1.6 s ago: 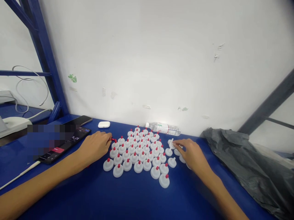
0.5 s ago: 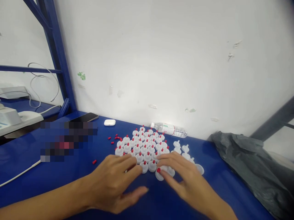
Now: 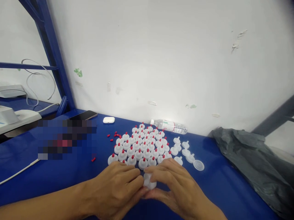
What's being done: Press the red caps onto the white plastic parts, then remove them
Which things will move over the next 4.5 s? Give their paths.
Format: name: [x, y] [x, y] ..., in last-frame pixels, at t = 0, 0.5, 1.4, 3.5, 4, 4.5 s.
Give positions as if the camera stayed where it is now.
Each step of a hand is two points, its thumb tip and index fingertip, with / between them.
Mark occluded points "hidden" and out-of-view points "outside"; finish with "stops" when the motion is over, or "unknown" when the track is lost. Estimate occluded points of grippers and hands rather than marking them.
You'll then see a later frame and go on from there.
white plastic nozzle part: [149, 181] [186, 149] hidden hidden hidden hidden
white plastic nozzle part: [122, 167] [122, 167] [122, 167] [123, 167] [159, 173] [196, 179]
left hand: [144, 186]/[138, 195] [118, 127]/[115, 134] [122, 137]/[112, 147] [120, 162]/[123, 166] unknown
right hand: [144, 198]/[147, 183] [184, 145]/[185, 145] [184, 152]/[182, 155] [183, 172]/[177, 162] unknown

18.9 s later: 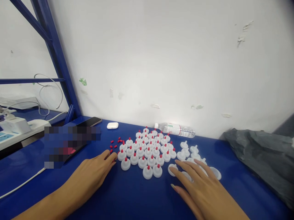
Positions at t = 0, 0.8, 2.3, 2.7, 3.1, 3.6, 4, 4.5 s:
white plastic nozzle part: [122, 156] hidden hidden hidden [122, 155] [139, 172] [145, 195] [179, 148]
small red cap: [122, 151] hidden hidden hidden [122, 150] [130, 171] hidden hidden
left hand: [110, 162]/[114, 163] [127, 162]/[122, 167] [125, 173]/[123, 179] [117, 176]/[123, 179] [123, 152]/[115, 155] [128, 171]/[133, 173] [134, 189]/[136, 201] [122, 163]/[114, 177]
right hand: [177, 186]/[171, 170] [162, 178]/[157, 178] [180, 154]/[178, 153] [178, 160]/[176, 162] [179, 155]/[178, 160] [152, 209]/[150, 168] [141, 207]/[143, 187] [178, 151]/[176, 143]

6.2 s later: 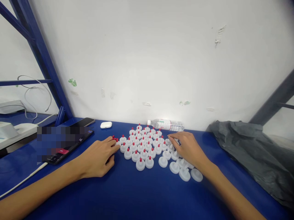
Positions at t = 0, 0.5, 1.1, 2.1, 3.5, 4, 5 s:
white plastic nozzle part: hidden [117, 144] [130, 156] [158, 149] hidden hidden hidden
small red cap: hidden [116, 139] [121, 159] hidden hidden hidden hidden
left hand: [111, 155]/[113, 157] [116, 141]/[118, 137] [119, 161]/[125, 159] [118, 163]/[111, 178] [116, 153]/[118, 156] [116, 153]/[118, 155] [119, 147]/[123, 147]
right hand: [171, 137]/[168, 138] [167, 140]/[163, 141] [145, 168]/[141, 150] [157, 152]/[152, 147] [176, 141]/[176, 146] [174, 142]/[175, 144] [175, 137]/[174, 137]

